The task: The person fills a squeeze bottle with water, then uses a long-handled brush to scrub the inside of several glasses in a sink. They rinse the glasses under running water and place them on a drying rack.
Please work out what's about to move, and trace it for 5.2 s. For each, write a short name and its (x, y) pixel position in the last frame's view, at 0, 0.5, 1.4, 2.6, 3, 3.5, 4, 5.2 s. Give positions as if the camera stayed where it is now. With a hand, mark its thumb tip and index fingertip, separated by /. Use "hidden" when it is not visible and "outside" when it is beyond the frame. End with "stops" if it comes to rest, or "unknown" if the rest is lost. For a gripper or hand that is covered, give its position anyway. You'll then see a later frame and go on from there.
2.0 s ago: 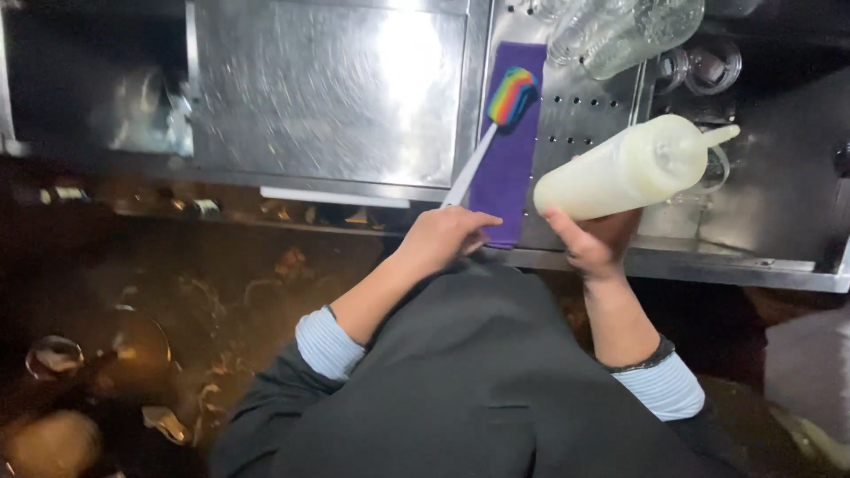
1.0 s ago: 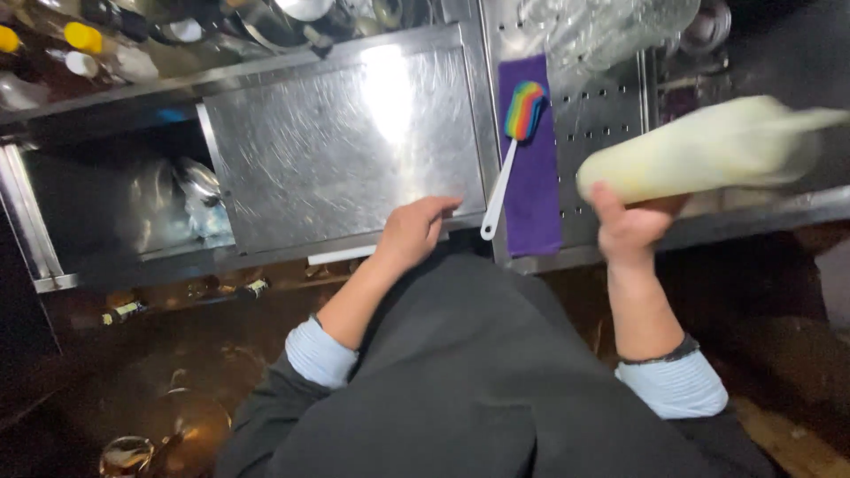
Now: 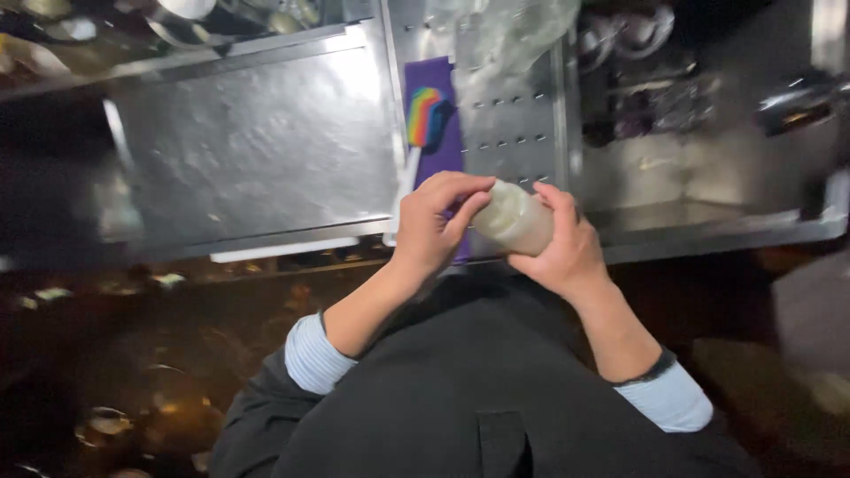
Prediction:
white squeeze bottle: (513, 219) (674, 162) outside (784, 119) (784, 122) (783, 123) (774, 132) (779, 124)
rainbow sponge brush with white handle: (416, 150) (416, 150) (413, 146) (641, 154) (638, 150) stops
black flexible faucet with chrome head: (797, 104) (797, 104) outside stops
left hand: (490, 194)/(494, 179) (697, 165)/(683, 81) (430, 204)/(422, 197) (616, 205)/(615, 186) (614, 194)/(610, 175) (607, 200)/(604, 177) stops
right hand: (512, 256)/(540, 187) (698, 224)/(705, 98) (844, 116)/outside (796, 150)/(792, 97) (801, 152)/(793, 102) (799, 154)/(795, 108) (795, 163)/(782, 114) (778, 138)/(770, 87)

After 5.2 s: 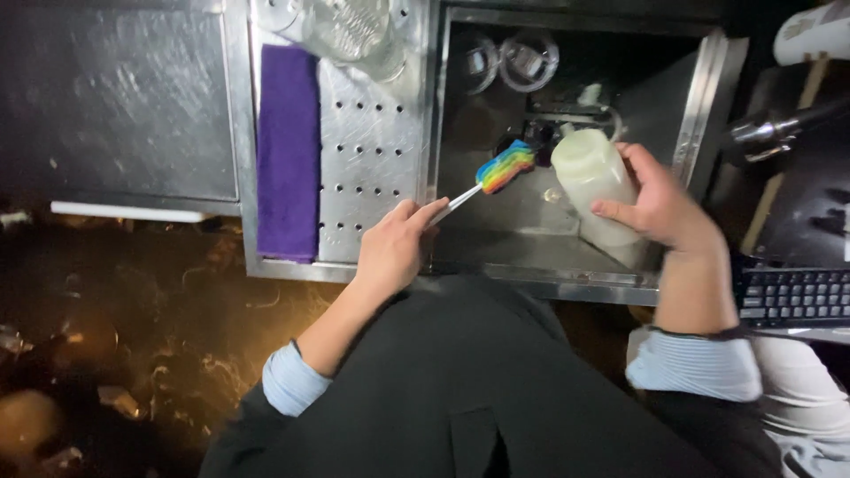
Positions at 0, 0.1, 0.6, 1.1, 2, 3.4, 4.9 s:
white squeeze bottle: (600, 193) (612, 172) (690, 39) outside (775, 4) stops
rainbow sponge brush with white handle: (478, 189) (475, 187) (475, 186) (474, 176) (498, 172) (505, 199) (499, 213)
black flexible faucet with chrome head: (762, 137) (762, 137) (762, 137) (762, 137) (752, 143) (710, 164) (710, 164)
left hand: (433, 227)/(444, 202) (429, 230)/(439, 202) (433, 233)/(440, 205) (438, 225)/(443, 197) (457, 212)/(473, 204) (461, 232)/(470, 224) (493, 120)/(484, 147)
right hand: (592, 207)/(602, 154) (595, 197)/(607, 126) outside outside (835, 66)/outside outside (526, 225)/(543, 174)

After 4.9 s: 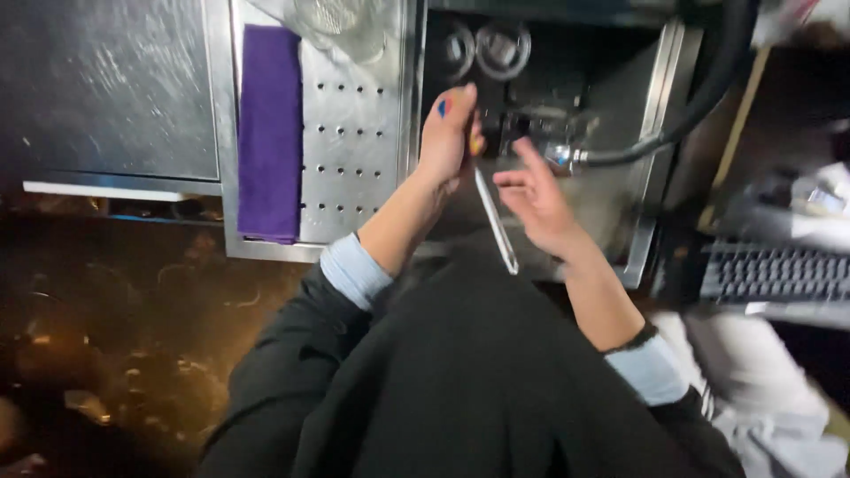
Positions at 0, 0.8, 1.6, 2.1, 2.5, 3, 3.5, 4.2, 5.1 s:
rainbow sponge brush with white handle: (479, 179) (500, 162) (483, 165) (599, 193) (602, 210) (602, 205) (604, 210) (606, 201) (609, 203)
tall clear glass carafe: (453, 109) (453, 109) (453, 109) (453, 109) (453, 109) (453, 109) (462, 118) (475, 130) (475, 125)
left hand: (473, 87)/(465, 115) (479, 86)/(483, 112) (478, 87)/(477, 103) (511, 124)/(504, 133) (547, 200)/(535, 179) (558, 190)/(554, 206) (551, 218)/(541, 209) (495, 148)/(468, 136) (500, 138)/(467, 111)
right hand: (505, 192)/(521, 144) (515, 225)/(522, 181) (500, 210)/(491, 210) (615, 220)/(620, 212) (622, 223)/(624, 217) (622, 216)/(624, 210) (621, 223)/(624, 217) stops

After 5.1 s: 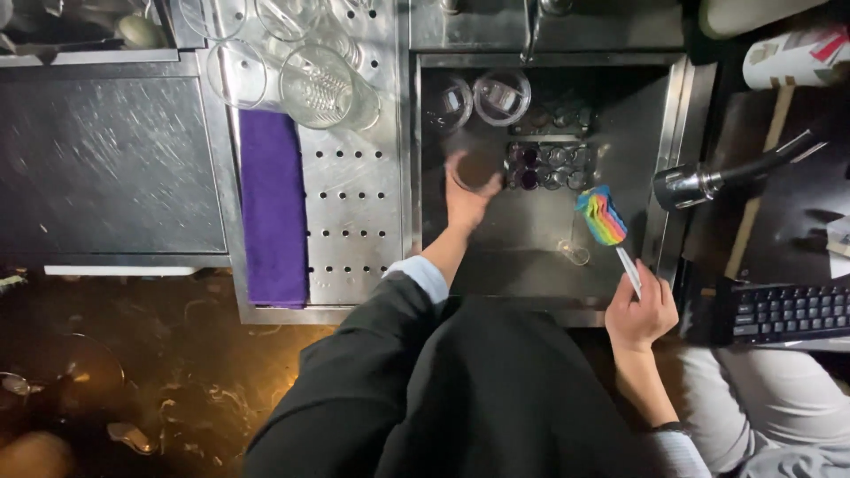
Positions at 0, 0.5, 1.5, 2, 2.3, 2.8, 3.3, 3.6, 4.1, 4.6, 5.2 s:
rainbow sponge brush with white handle: (620, 248) (630, 257) (635, 256) (641, 248) (608, 251) (411, 225) (385, 215) (391, 215) (486, 243) (535, 240) (557, 220)
tall clear glass carafe: (475, 173) (510, 220) (542, 237) (497, 228) (407, 225) (408, 223) (409, 221) (407, 223) (408, 223) (398, 207) (385, 206)
left hand: (503, 181)/(468, 156) (506, 192)/(485, 190) (511, 169)/(528, 196) (506, 283)/(491, 191) (433, 277)/(431, 204) (448, 244)/(466, 214) (446, 235)/(474, 223) (446, 233)/(472, 222) (441, 225)/(454, 207) (437, 257)/(436, 186) (423, 253)/(421, 186)
right hand: (634, 270)/(637, 262) (643, 274)/(644, 273) (644, 277)/(647, 275) (645, 274)/(650, 273) (613, 277)/(614, 280) (499, 249)/(513, 256) (467, 250)/(474, 257) (466, 262)/(476, 272) (566, 266)/(567, 261) (645, 288)/(647, 281) (673, 265)/(676, 254)

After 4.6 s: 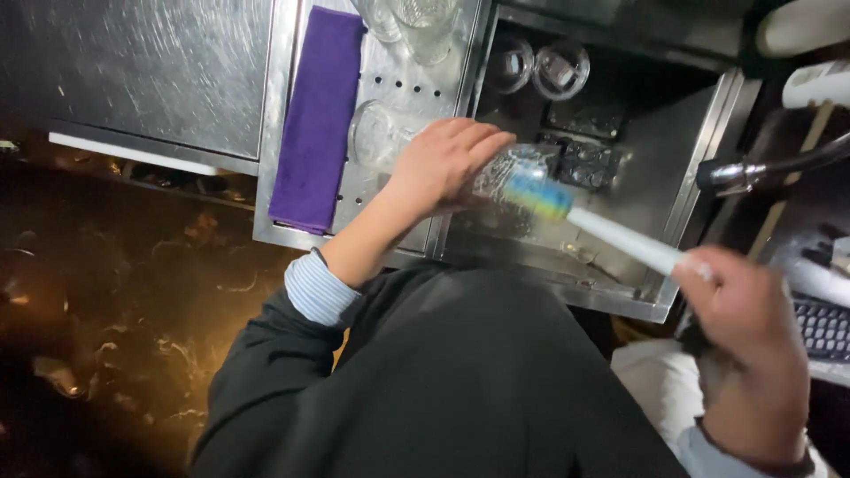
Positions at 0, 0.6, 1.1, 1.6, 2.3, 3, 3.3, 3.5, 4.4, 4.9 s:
rainbow sponge brush with white handle: (578, 216) (603, 201) (618, 212) (574, 171) (460, 167) (461, 172) (458, 178) (463, 174) (462, 184) (459, 173)
tall clear glass carafe: (452, 159) (442, 154) (441, 166) (441, 156) (390, 150) (387, 151) (381, 157) (381, 158) (381, 169) (386, 150)
left hand: (487, 211)/(509, 136) (477, 203)/(499, 130) (477, 213)/(500, 146) (454, 199)/(435, 113) (414, 183)/(344, 122) (430, 192)/(376, 140) (431, 198)/(355, 129) (419, 179)/(344, 132) (433, 194)/(343, 128) (432, 192)/(351, 121)
right hand: (682, 272)/(679, 269) (712, 254)/(713, 247) (759, 278)/(753, 278) (626, 253)/(612, 256) (513, 240)/(504, 247) (512, 244)/(509, 252) (510, 244)/(506, 255) (518, 250)/(504, 253) (515, 255)/(501, 260) (506, 244)/(503, 252)

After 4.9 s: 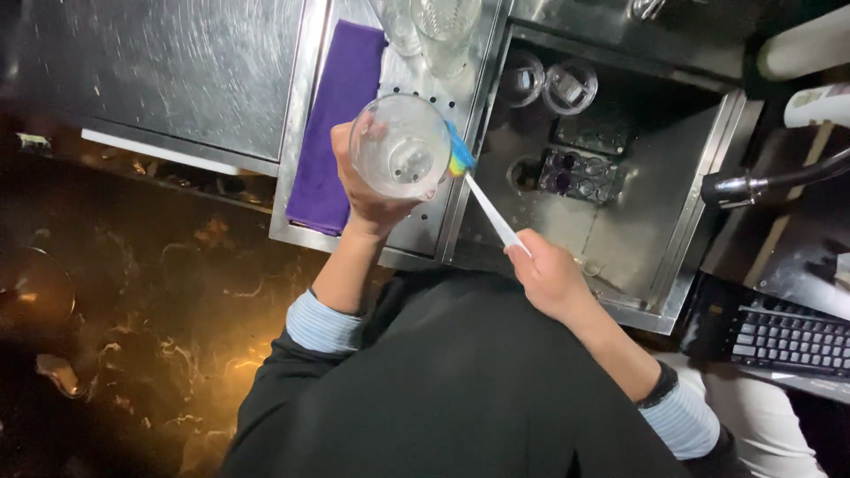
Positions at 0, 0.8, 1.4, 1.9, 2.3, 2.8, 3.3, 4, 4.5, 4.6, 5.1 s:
rainbow sponge brush with white handle: (469, 178) (473, 183) (472, 186) (466, 179) (465, 178) (488, 173) (519, 168) (616, 175) (602, 181) (598, 178) (571, 180)
tall clear glass carafe: (402, 150) (395, 165) (398, 171) (399, 167) (400, 163) (340, 119) (228, 27) (178, 2) stops
left hand: (445, 192)/(371, 122) (417, 210)/(380, 136) (449, 182)/(365, 146) (445, 150)/(374, 136) (447, 157)/(366, 129) (374, 108)/(274, 78) outside (522, 107)/(546, 75) (532, 85)/(532, 74) (531, 93)/(543, 70) (529, 78)/(553, 57)
right hand: (513, 247)/(511, 256) (523, 247)/(507, 254) (517, 250)/(505, 259) (512, 244)/(509, 259) (513, 243)/(508, 258) (534, 249)/(526, 252) (558, 243)/(547, 243) (623, 255)/(611, 254) (615, 260)/(602, 260) (612, 257)/(599, 256) (592, 256)/(582, 257)

